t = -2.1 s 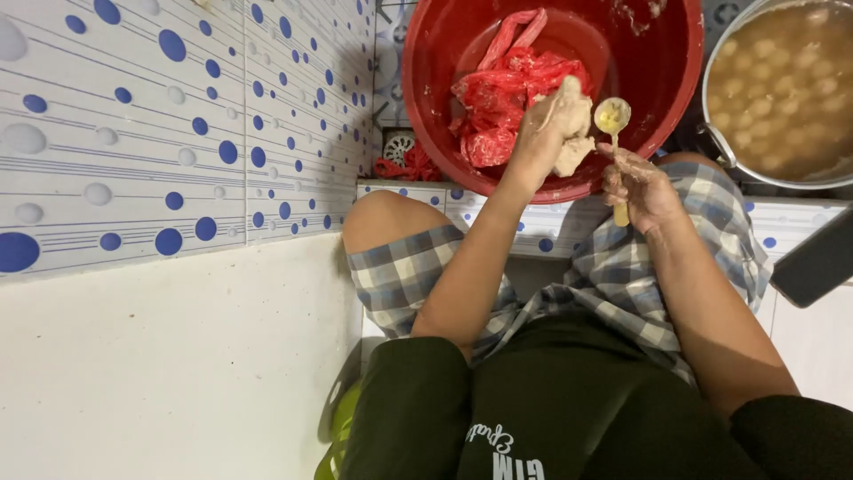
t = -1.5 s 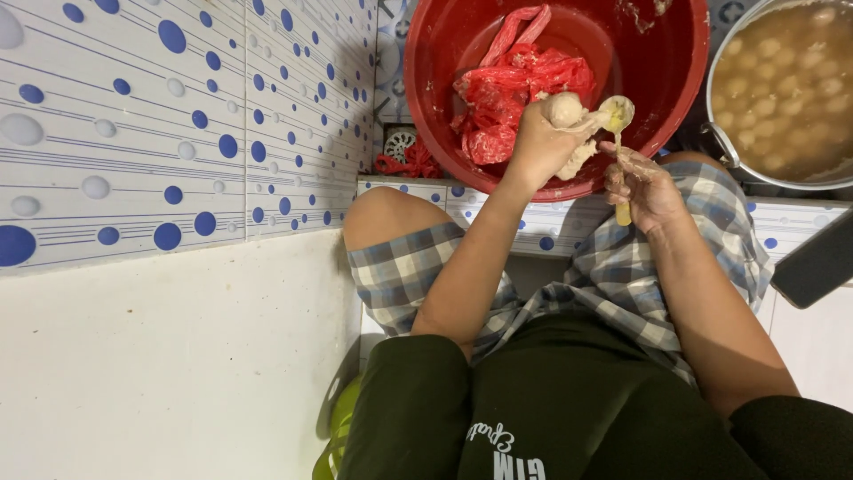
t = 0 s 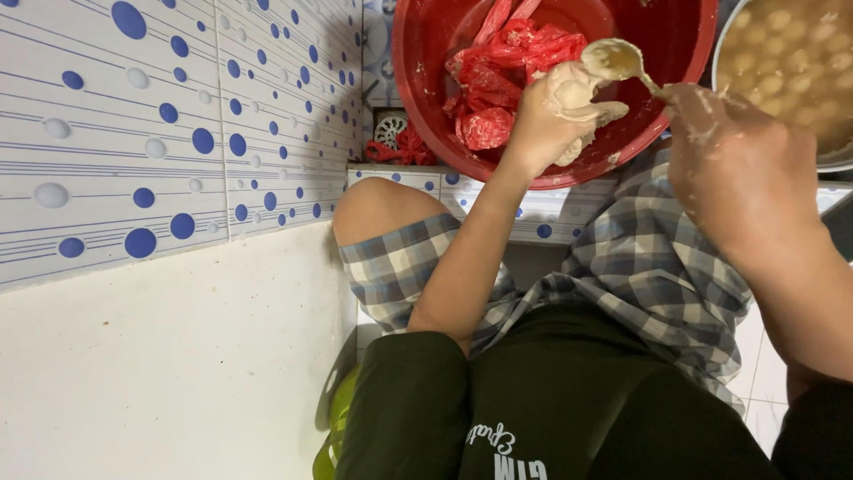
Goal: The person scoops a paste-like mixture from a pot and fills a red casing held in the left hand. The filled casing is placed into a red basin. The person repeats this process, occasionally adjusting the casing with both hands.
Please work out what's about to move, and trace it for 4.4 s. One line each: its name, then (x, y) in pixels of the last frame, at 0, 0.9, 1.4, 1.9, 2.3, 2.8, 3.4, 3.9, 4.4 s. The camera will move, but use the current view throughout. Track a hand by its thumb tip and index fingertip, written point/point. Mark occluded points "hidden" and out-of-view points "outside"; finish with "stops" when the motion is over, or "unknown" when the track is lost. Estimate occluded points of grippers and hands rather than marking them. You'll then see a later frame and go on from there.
pale yellow spoon: (637, 73) (606, 106) (779, 73) (771, 64) (789, 41) (597, 160) (617, 124) (628, 110) (626, 104)
lump of beige paste: (573, 123) (552, 113) (556, 109) (557, 118) (565, 121) (573, 137) (526, 78) (505, 87) (540, 88)
beige paste ball: (570, 91) (576, 104) (754, 57) (745, 59) hidden hidden hidden hidden hidden
left hand: (616, 120)/(602, 88) (561, 118)/(563, 124) (581, 103)/(557, 102) (580, 109)/(544, 117) (596, 109)/(544, 112) (597, 102)/(563, 98) (548, 53)/(549, 56) (550, 64)/(511, 106) (571, 86)/(563, 67)
right hand: (689, 107)/(674, 93) (638, 130)/(628, 120) (808, 103)/(793, 108) (789, 89)/(780, 73) (803, 89)/(784, 71) (631, 180)/(619, 169) (653, 150)/(643, 147) (635, 138)/(631, 139) (632, 129)/(626, 130)

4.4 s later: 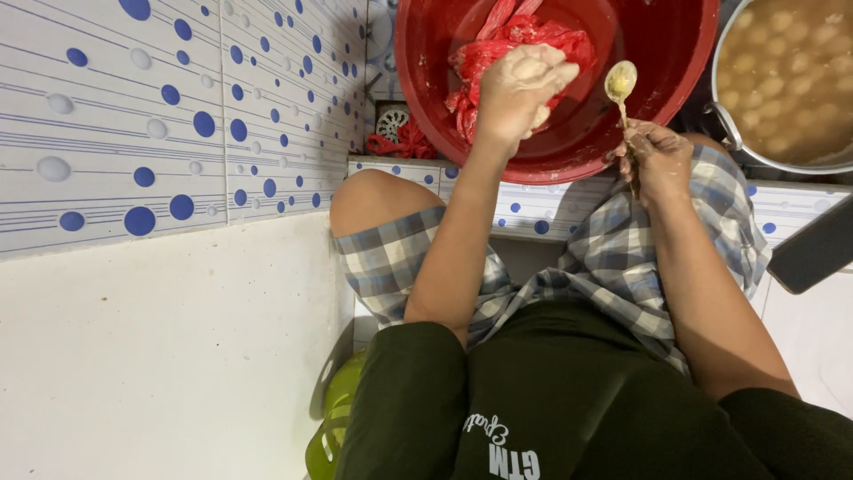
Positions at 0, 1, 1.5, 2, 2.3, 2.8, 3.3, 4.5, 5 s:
pale yellow spoon: (622, 101) (623, 103) (623, 103) (624, 102) (647, 82) (624, 62) (590, 93) (790, 137) (636, 150)
lump of beige paste: (536, 83) (556, 112) (557, 110) (561, 110) (557, 118) (565, 123) (560, 118) (554, 103) (570, 122)
beige paste ball: hidden (548, 76) (555, 71) (556, 70) (557, 71) (562, 81) (562, 88) hidden hidden
left hand: (566, 81)/(559, 61) (594, 89)/(576, 92) (598, 88)/(583, 70) (602, 92)/(591, 89) (604, 86)/(591, 66) (598, 104)/(599, 91) (587, 104)/(578, 97) (570, 108)/(547, 119) (596, 107)/(572, 102)
right hand: (627, 127)/(621, 128) (628, 128)/(622, 128) (628, 128)/(621, 130) (631, 128)/(625, 128) (655, 116)/(648, 109) (667, 98)/(649, 83) (621, 121)/(604, 105) (820, 179)/(807, 182) (663, 187)/(655, 171)

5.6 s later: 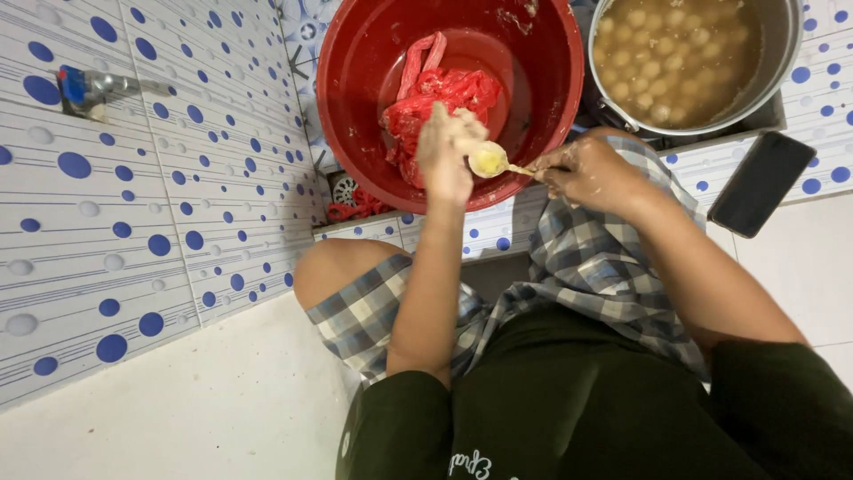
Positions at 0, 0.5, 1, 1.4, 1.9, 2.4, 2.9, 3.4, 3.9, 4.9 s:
pale yellow spoon: (507, 165) (510, 146) (514, 136) (513, 134) (512, 134) (511, 133) (515, 141) (513, 134) (527, 101) (509, 149)
lump of beige paste: (460, 139) (465, 149) (479, 139) (476, 141) (465, 133) (478, 143) (476, 128) (477, 142) (481, 141) (477, 157)
beige paste ball: hidden hidden hidden hidden hidden (469, 127) (470, 122) (466, 124) (475, 128) (488, 146)
left hand: (434, 112)/(445, 124) (478, 118)/(470, 125) (490, 123)/(483, 141) (508, 130)/(493, 119) (486, 121)/(487, 128) (504, 131)/(484, 128) (508, 132)/(492, 109) (507, 133)/(493, 132) (516, 138)/(493, 111) (479, 156)/(484, 153)
right hand: (549, 177)/(536, 172) (529, 167)/(525, 159) (530, 156)/(524, 151) (529, 155)/(523, 151) (528, 152)/(521, 152) (527, 152)/(519, 152) (524, 151)/(517, 153) (526, 151)/(520, 154) (555, 124)/(544, 109) (536, 163)/(524, 158)

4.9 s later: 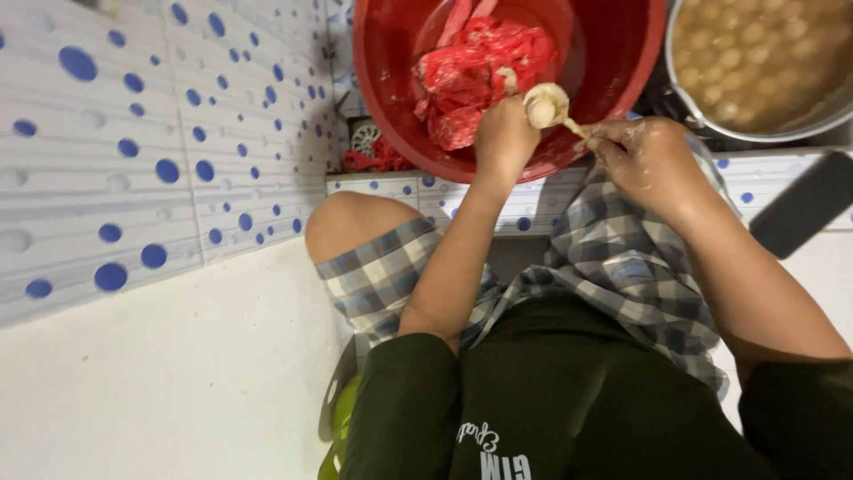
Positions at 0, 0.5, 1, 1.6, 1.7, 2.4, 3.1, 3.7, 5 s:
pale yellow spoon: (566, 120) (768, 86) (794, 85) (571, 141) (551, 151) (552, 112) (529, 131) (603, 73) (584, 39)
lump of beige paste: (522, 123) (523, 114) (533, 114) (525, 127) (516, 127) (498, 100) (511, 113) (493, 77) (501, 79)
beige paste ball: (540, 112) (749, 71) hidden hidden hidden hidden hidden hidden hidden
left hand: (525, 122)/(530, 119) (519, 122)/(526, 124) (545, 115)/(529, 126) (534, 83)/(522, 93) (501, 68)/(501, 98) (476, 65)/(502, 65) (485, 80)/(509, 96) (516, 61)/(513, 86) (501, 94)/(506, 70)
right hand: (594, 141)/(581, 133) (789, 116)/(772, 106) (818, 125)/(793, 117) (597, 166)/(584, 154) (577, 176)/(569, 165) (605, 163)/(571, 124) (581, 160)/(554, 128) (614, 102)/(608, 92) (597, 58)/(586, 63)

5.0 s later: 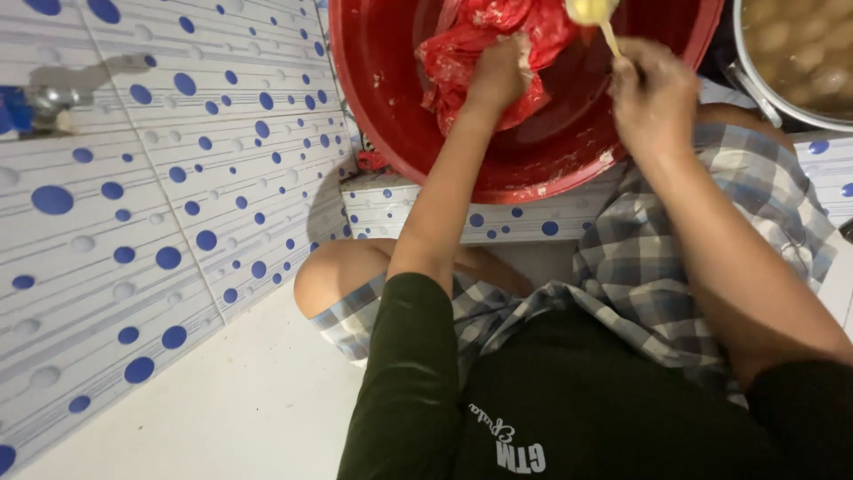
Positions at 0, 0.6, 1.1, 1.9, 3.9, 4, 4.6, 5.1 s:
pale yellow spoon: (604, 25) (580, 9) (603, 75) (602, 100) (471, 47) (489, 53) (572, 65) (561, 25)
red plastic bag: (496, 47) (507, 60) (501, 68) (518, 70) hidden (489, 59) (539, 56) (542, 58)
lump of beige paste: (520, 51) (487, 60) (487, 55) (497, 71) hidden hidden (510, 53) (510, 59)
left hand: (520, 70)/(525, 37) (503, 73)/(503, 58) (485, 43)/(504, 48) (499, 79)/(509, 64) unknown
right hand: (619, 55)/(611, 50) (565, 28)/(579, 35) (583, 15)/(604, 16) (586, 29)/(586, 37) (514, 58)/(480, 38) (546, 54)/(507, 35) (624, 61)/(633, 55) (595, 65)/(599, 36)

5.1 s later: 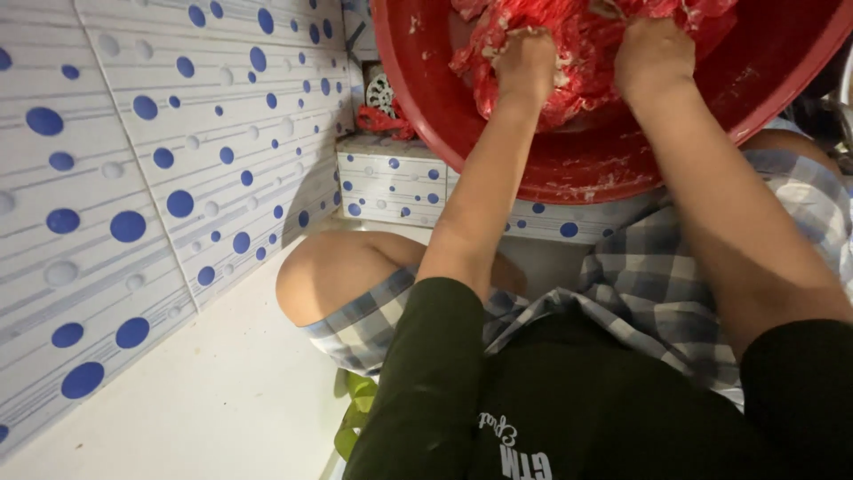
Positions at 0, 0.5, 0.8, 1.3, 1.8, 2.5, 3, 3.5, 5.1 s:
pale yellow spoon: (610, 9) (617, 3) (621, 0) (640, 1) (579, 22) (596, 31) (570, 27) (565, 73) (624, 73)
red plastic bag: (584, 43) (590, 45) (573, 52) (567, 55) (569, 66) (575, 56) (582, 48) (590, 38) (582, 114)
lump of beige paste: (555, 38) (552, 44) (503, 30) hidden hidden hidden hidden hidden hidden
left hand: (530, 63)/(541, 50) (553, 58)/(549, 43) (529, 45)/(516, 31) (489, 65)/(500, 49) (495, 58)/(521, 38) (518, 31)/(519, 13) unknown
right hand: (637, 63)/(647, 32) (639, 51)/(653, 19) (640, 46)/(655, 15) (673, 42)/(675, 25) (621, 54)/(619, 48) (646, 59)/(616, 38) (633, 72)/(603, 31) (616, 103)/(597, 87) (696, 115)/(654, 86)

